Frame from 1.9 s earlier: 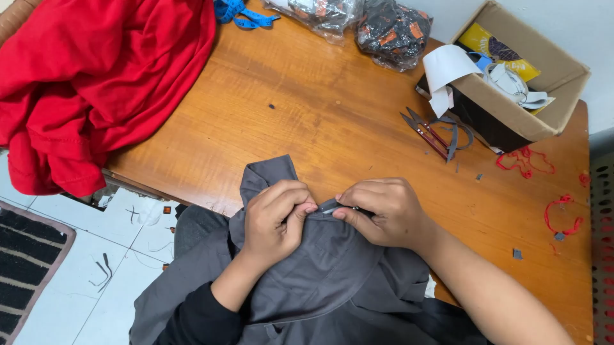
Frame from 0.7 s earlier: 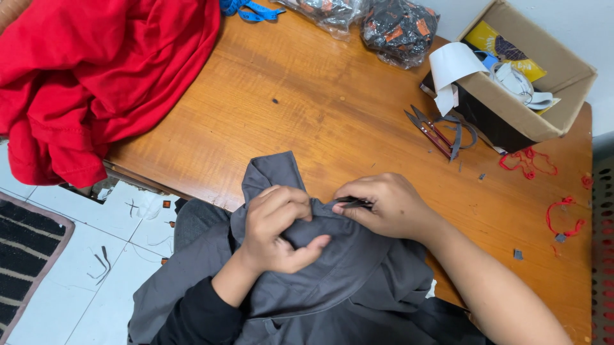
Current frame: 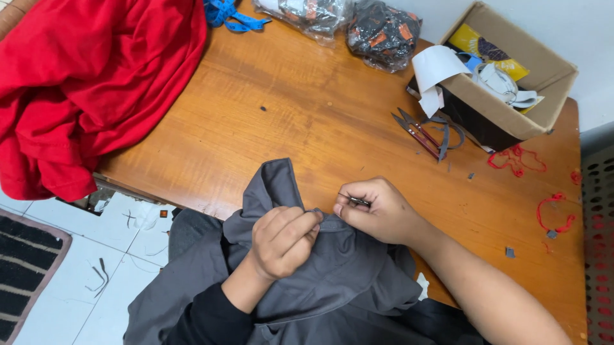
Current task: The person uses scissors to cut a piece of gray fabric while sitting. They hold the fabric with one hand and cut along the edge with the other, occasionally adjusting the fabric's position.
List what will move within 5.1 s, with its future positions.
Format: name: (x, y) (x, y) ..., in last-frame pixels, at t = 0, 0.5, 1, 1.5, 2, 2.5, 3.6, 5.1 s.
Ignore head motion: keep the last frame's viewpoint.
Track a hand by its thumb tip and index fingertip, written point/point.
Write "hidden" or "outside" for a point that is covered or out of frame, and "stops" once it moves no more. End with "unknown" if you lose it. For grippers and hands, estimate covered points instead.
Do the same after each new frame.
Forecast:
black thread snips: (358, 200) (369, 194) (344, 219) (342, 218) (341, 216) (339, 210) (403, 175) (336, 215)
left hand: (322, 220)/(321, 231) (316, 219)/(311, 245) (314, 217)/(311, 244) (319, 214)/(314, 241) (318, 212)/(313, 239) (318, 209)/(310, 239) (318, 216)/(312, 238) (315, 208)/(311, 235)
right hand: (337, 211)/(345, 221) (366, 198)/(345, 190) (350, 196)/(370, 217) (349, 201)/(366, 211) (344, 205)/(356, 209) (345, 189)/(360, 219) (414, 158)/(405, 181) (336, 196)/(358, 218)

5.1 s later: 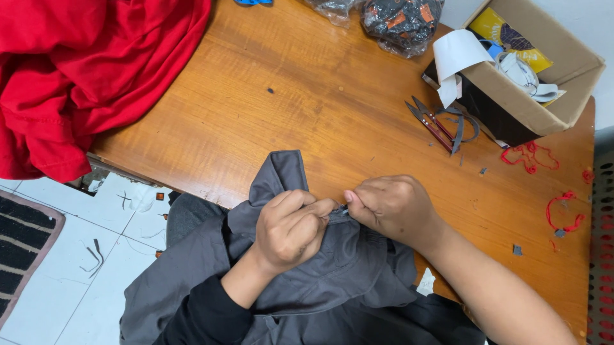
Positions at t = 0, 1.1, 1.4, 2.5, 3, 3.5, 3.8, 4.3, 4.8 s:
black thread snips: (345, 209) (370, 189) (371, 194) (376, 194) (381, 196) hidden hidden hidden hidden
left hand: (325, 202)/(320, 230) (328, 202)/(321, 228) (333, 205)/(323, 232) (343, 212)/(347, 207) (339, 209)/(336, 213) (340, 207)/(335, 210) (341, 208)/(335, 212) (337, 206)/(319, 221) (338, 205)/(318, 225)
right hand: (347, 189)/(369, 213) (370, 170)/(365, 201) (340, 217)/(345, 207) (382, 172)/(372, 196) (359, 178)/(385, 209) (353, 179)/(383, 208) (354, 178)/(383, 207) (349, 181)/(377, 209) (345, 182)/(374, 211)

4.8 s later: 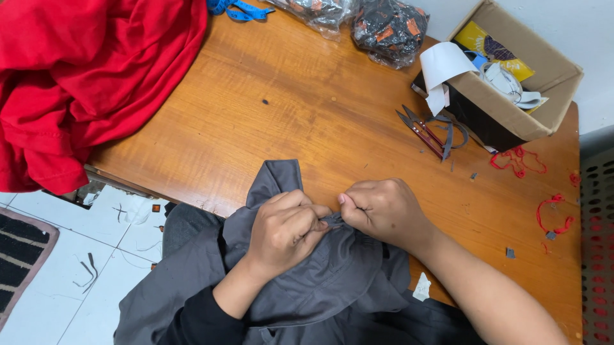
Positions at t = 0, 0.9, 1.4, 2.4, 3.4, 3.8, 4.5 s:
gray fabric garment: (303, 287) (305, 285) (305, 283) (305, 286) (307, 276) (357, 212) (349, 210)
black thread snips: hidden (355, 209) (402, 194) (385, 197) (398, 192) (454, 144) (437, 168)
left hand: (331, 214)/(312, 234) (334, 214)/(316, 232) (333, 215)/(309, 236) (336, 218)/(312, 223) (336, 169)/(327, 151) (400, 124)/(389, 125) (387, 132)/(385, 141)
right hand: (338, 192)/(367, 220) (352, 186)/(361, 217) (366, 202)/(365, 205) (358, 191)/(350, 207) (353, 206)/(394, 206) (413, 133)/(443, 154) (391, 145)/(426, 177)

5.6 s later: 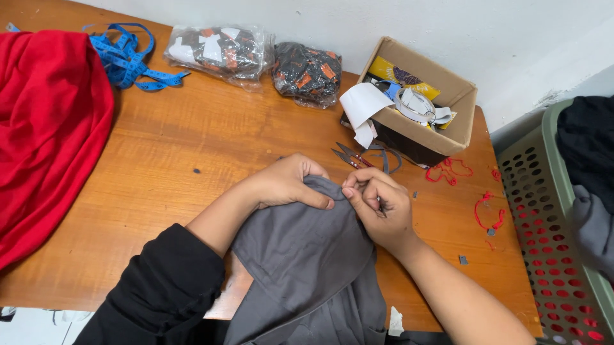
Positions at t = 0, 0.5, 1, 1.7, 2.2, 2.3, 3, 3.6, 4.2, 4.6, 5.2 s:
black thread snips: (380, 204) (360, 195) (351, 193) (347, 194) (347, 194) (347, 194) (345, 195) (362, 196) (374, 190) (369, 198) (369, 195)
left hand: (328, 205)/(332, 194) (332, 205)/(332, 196) (333, 206)/(329, 196) (331, 205)/(329, 197) (331, 206)/(328, 199) (331, 206)/(329, 199) (332, 207)/(330, 199) (329, 208)/(332, 197) (333, 207)/(338, 194) (328, 176)/(334, 176) (282, 154)/(288, 149)
right hand: (344, 185)/(376, 215) (362, 184)/(366, 190) (358, 178)/(367, 192) (354, 178)/(368, 197) (357, 176)/(368, 198) (356, 177)/(368, 197) (354, 178)/(368, 201) (333, 200)/(339, 193) (348, 184)/(352, 193) (328, 215)/(359, 207) (336, 204)/(368, 212)

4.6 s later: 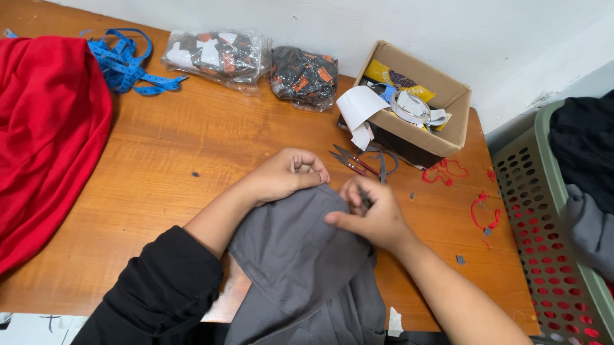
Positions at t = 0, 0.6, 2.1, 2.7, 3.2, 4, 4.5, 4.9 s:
black thread snips: (366, 198) (365, 195) (375, 207) (373, 227) (426, 181) (383, 227) (389, 237) (373, 256)
left hand: (325, 177)/(331, 177) (279, 156)/(285, 151) (324, 182)/(321, 196) (320, 181)/(317, 195) (323, 183)/(319, 197) (327, 184)/(323, 198) (333, 184)/(322, 200) (331, 190)/(326, 191)
right hand: (325, 216)/(356, 208) (333, 204)/(365, 212) (340, 214)/(374, 211) (327, 230)/(367, 238) (383, 176)/(418, 194) (338, 211)/(372, 230) (367, 204)/(372, 224) (354, 219)/(369, 236)

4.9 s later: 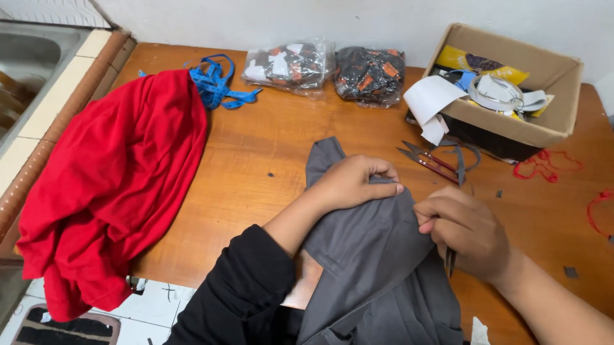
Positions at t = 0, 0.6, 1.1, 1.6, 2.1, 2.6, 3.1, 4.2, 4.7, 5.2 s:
black thread snips: (450, 257) (457, 235) (459, 238) (455, 213) (431, 210) (416, 217) (415, 215) (413, 215) (411, 216) (408, 211)
left hand: (401, 188)/(396, 188) (407, 225)/(420, 199) (411, 237)/(400, 216) (401, 220)/(402, 218) (389, 220)/(395, 219) (393, 219)/(400, 218) (392, 218)/(398, 216) (385, 219)/(392, 217) stops
right hand: (427, 218)/(445, 236) (426, 201)/(443, 226) (421, 197)/(443, 228) (467, 221)/(444, 194) (440, 205)/(442, 211) (423, 211)/(442, 220) (423, 208)/(437, 216) (419, 210)/(438, 218) (417, 210)/(436, 217) (411, 210)/(434, 217)

